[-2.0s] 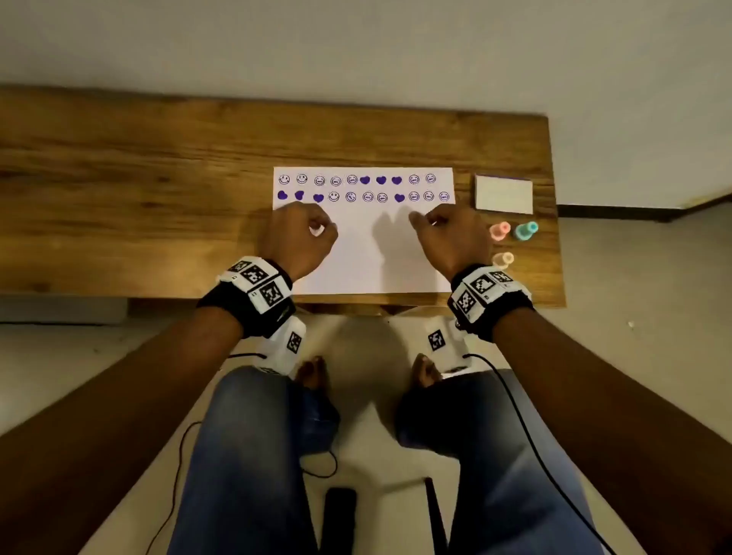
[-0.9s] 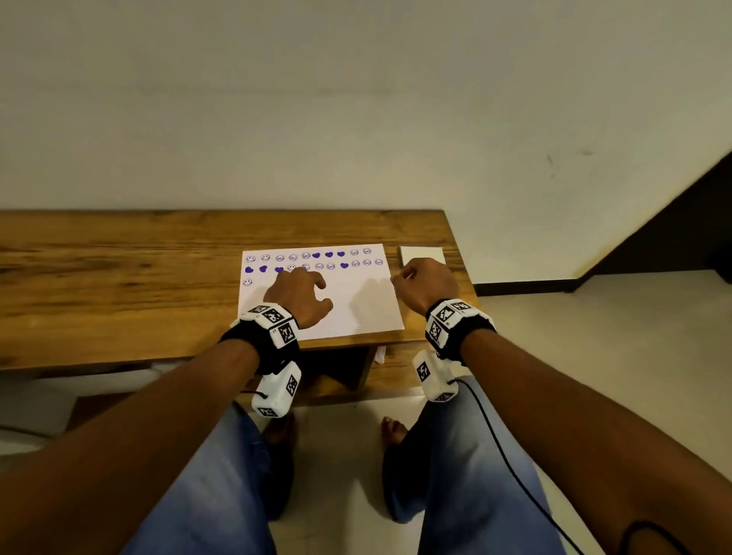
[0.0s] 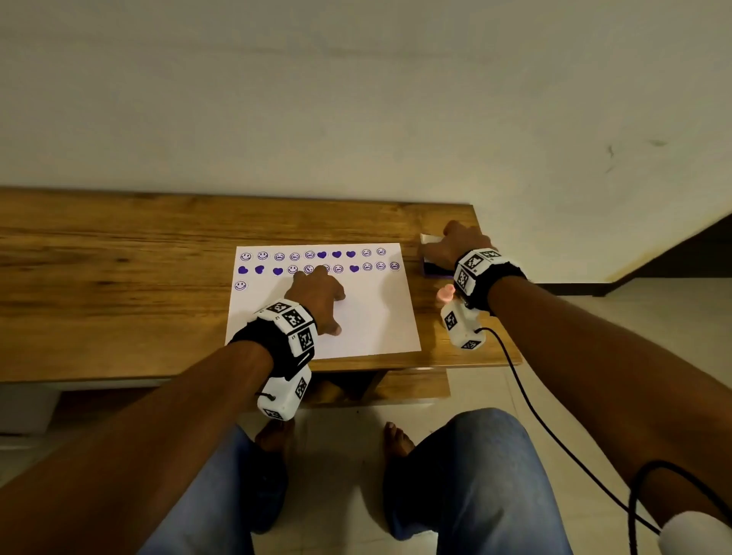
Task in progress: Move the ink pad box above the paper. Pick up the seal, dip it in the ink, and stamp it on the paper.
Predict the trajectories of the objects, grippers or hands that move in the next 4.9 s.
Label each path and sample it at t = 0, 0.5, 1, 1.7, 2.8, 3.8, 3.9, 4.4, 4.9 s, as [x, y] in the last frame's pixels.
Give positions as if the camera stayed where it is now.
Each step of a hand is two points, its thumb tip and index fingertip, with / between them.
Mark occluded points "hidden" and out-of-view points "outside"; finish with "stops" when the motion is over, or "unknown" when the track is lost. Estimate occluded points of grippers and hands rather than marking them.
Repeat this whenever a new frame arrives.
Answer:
white ink pad lid: [435, 243] [357, 217] [366, 224] stops
pink stamp: [446, 293] hidden hidden [445, 298] [443, 272] [468, 255] [457, 256] [444, 262] [421, 235]
pink stamp cap: hidden hidden hidden hidden [435, 277] [436, 296] stops
left hand: [342, 333]/[338, 294] [342, 335]/[338, 297] [347, 335]/[342, 298] [344, 330]/[342, 290] [444, 288]/[443, 265] [442, 299]/[441, 288] [439, 298]/[440, 292] [438, 299]/[431, 298] [357, 303]/[349, 291]
right hand: [416, 250]/[444, 238] [339, 218]/[369, 210] [362, 211]/[389, 208] [451, 284]/[462, 277] [454, 270]/[447, 272] [464, 255]/[470, 247] [453, 256]/[459, 251] [440, 259]/[450, 248] [422, 232]/[419, 238]

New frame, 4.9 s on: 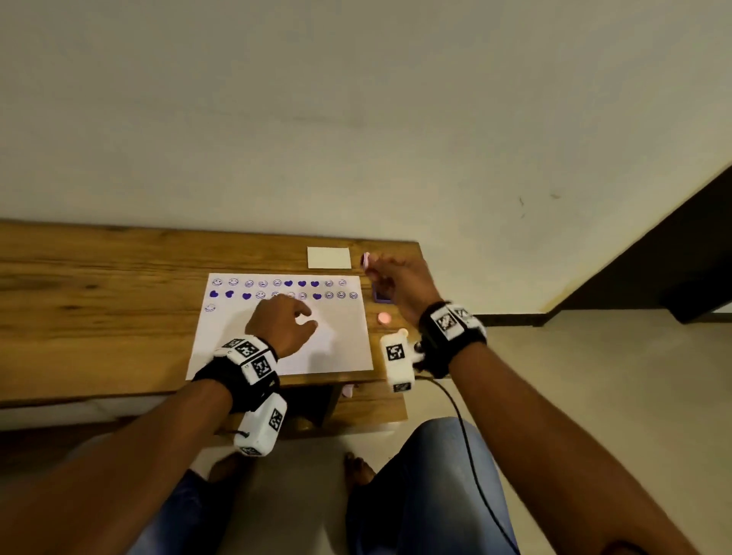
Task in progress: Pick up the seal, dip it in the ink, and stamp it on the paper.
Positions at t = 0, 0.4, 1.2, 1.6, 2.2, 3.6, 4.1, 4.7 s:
pink stamp: [368, 261] [306, 328] [330, 326] [279, 326] [237, 308] [288, 290] [311, 303] [418, 324]
left hand: [316, 320]/[309, 311] [264, 363]/[255, 343] [262, 359]/[253, 344] [212, 344]/[204, 325] [226, 348]/[214, 313] [217, 349]/[210, 311] [221, 329]/[210, 306] [386, 337]/[386, 318]
right hand: [369, 258]/[367, 263] [303, 338]/[294, 322] [337, 323]/[330, 325] [278, 319]/[278, 328] [228, 309]/[236, 309] [275, 292]/[279, 295] [301, 307]/[306, 305] [412, 319]/[415, 318]

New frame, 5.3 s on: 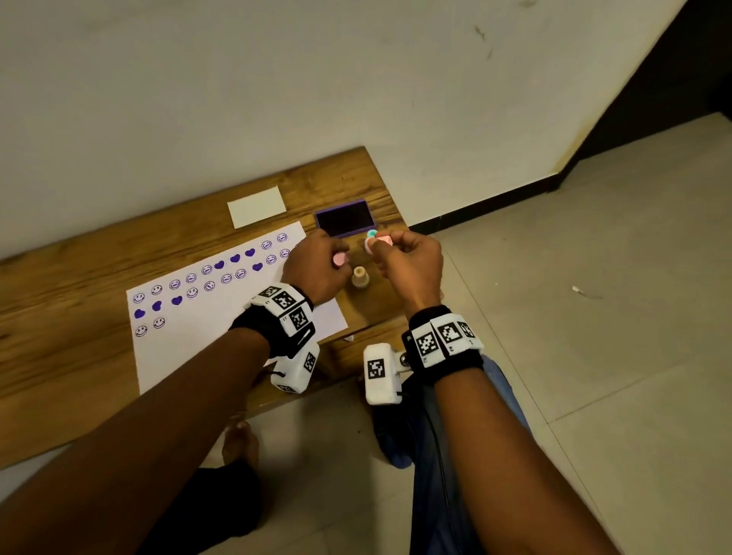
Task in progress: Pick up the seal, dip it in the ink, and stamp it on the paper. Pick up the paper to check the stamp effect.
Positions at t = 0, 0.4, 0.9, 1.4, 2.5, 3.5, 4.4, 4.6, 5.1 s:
white paper sheet with purple prints: [228, 307] [228, 307] [228, 307] [228, 307] [228, 307] [228, 307] [236, 301] [228, 284] [228, 254]
pink stamp: [379, 241] [348, 244] [321, 251] [331, 244] [336, 245] stops
pink stamp cap: [340, 260] [320, 258] [311, 256] [324, 248] hidden hidden hidden hidden hidden
left hand: [351, 261]/[348, 248] [327, 263]/[316, 230] [317, 268]/[306, 237] [324, 253]/[318, 232] [183, 365]/[169, 338] [179, 382]/[163, 349] [180, 383]/[166, 351] [140, 362]/[133, 341] [119, 375]/[98, 319]
right hand: [369, 240]/[374, 236] [340, 241]/[342, 242] [319, 246]/[316, 252] [332, 236]/[329, 238] [329, 251]/[346, 250] [271, 296]/[310, 284] [283, 272]/[301, 260] [278, 257]/[293, 249] [293, 240]/[287, 226]

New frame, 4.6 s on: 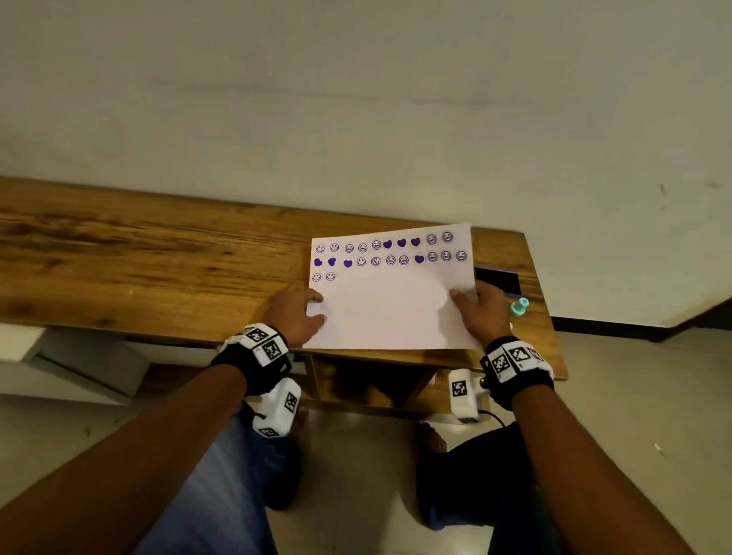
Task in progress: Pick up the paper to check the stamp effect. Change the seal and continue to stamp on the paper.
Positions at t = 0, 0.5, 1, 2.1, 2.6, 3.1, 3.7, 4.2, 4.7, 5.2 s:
white paper sheet with purple prints: [391, 291] [412, 270] [417, 267] [414, 274] [398, 292] [381, 306] stops
left hand: [322, 317]/[319, 300] [290, 319]/[282, 272] [278, 305]/[280, 266] [284, 313]/[282, 267] [292, 315]/[282, 264] [291, 313]/[284, 263] [292, 313]/[284, 263] [295, 315]/[282, 262] [313, 297]/[307, 287] [468, 336]/[465, 324]
right hand: [452, 289]/[459, 287] [474, 282]/[474, 270] [477, 277]/[476, 268] [473, 280]/[471, 271] [457, 294]/[458, 285] [447, 299]/[470, 284] [407, 329]/[417, 312] [410, 319]/[420, 304] [440, 318]/[447, 311] [538, 309]/[545, 301]

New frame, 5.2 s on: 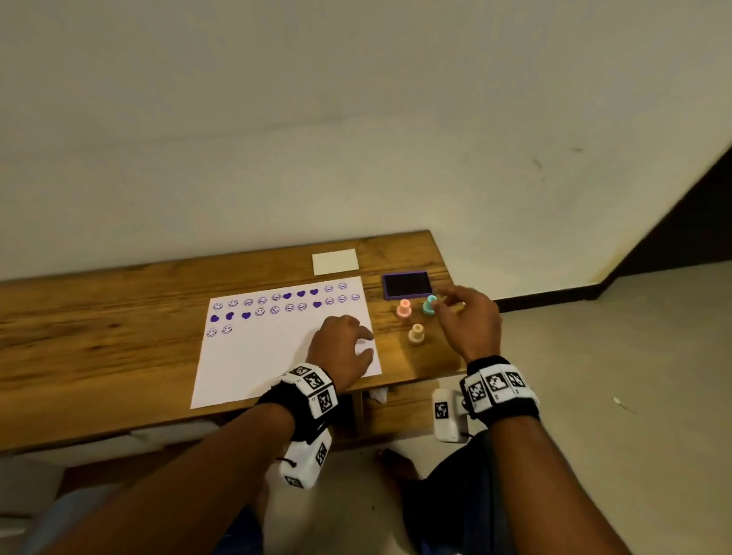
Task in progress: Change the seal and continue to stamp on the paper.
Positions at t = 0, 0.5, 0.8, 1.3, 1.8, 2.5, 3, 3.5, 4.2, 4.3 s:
cream stamp: [416, 334] [414, 334] [413, 333] [411, 333] [413, 312] [437, 276] [451, 275] [448, 276] [409, 272] [406, 279]
yellow stamp cap with red heart: hidden hidden hidden hidden hidden [396, 318] [407, 338] [401, 339] stops
left hand: [374, 347]/[372, 334] [388, 349]/[389, 330] [391, 350]/[390, 331] [392, 346]/[385, 329] [395, 340]/[390, 318] [400, 328]/[400, 307] [413, 346]/[415, 325] [375, 349]/[366, 323] [295, 357]/[292, 339] [295, 359]/[294, 341]
right hand: [434, 300]/[441, 290] [395, 303]/[399, 286] [399, 301]/[402, 288] [400, 322]/[408, 315] [406, 314]/[411, 305] [446, 277]/[440, 272] [457, 276]/[450, 272] [452, 277]/[448, 274] [401, 274]/[406, 271] [399, 278]/[407, 274]

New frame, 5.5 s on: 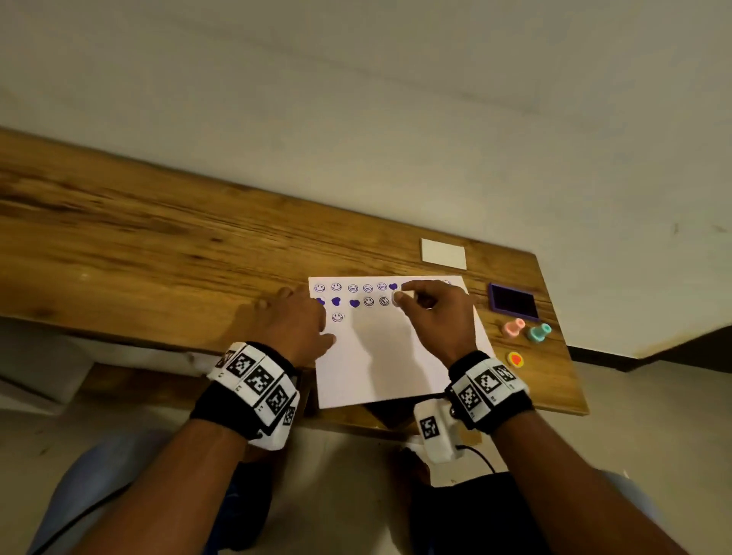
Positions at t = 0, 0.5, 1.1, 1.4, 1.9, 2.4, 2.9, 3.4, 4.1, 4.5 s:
cream stamp: [399, 298] [366, 308] [361, 314] [359, 315] [391, 315] [427, 315] [419, 322] [426, 325] [555, 335] [567, 341]
left hand: [335, 335]/[322, 328] [345, 342]/[327, 285] [341, 349]/[328, 292] [342, 351]/[329, 295] [342, 351]/[328, 292] [331, 331]/[320, 278] [323, 322]/[317, 279] [319, 298]/[312, 270] [507, 366]/[507, 344] [524, 368]/[530, 353]
right hand: [396, 292]/[398, 292] [360, 303]/[365, 310] [352, 309]/[362, 310] [350, 310]/[362, 311] [351, 307]/[361, 299] [420, 307]/[422, 312] [416, 314]/[417, 313] [420, 319]/[423, 312] [552, 328]/[552, 328] [565, 335]/[562, 335]

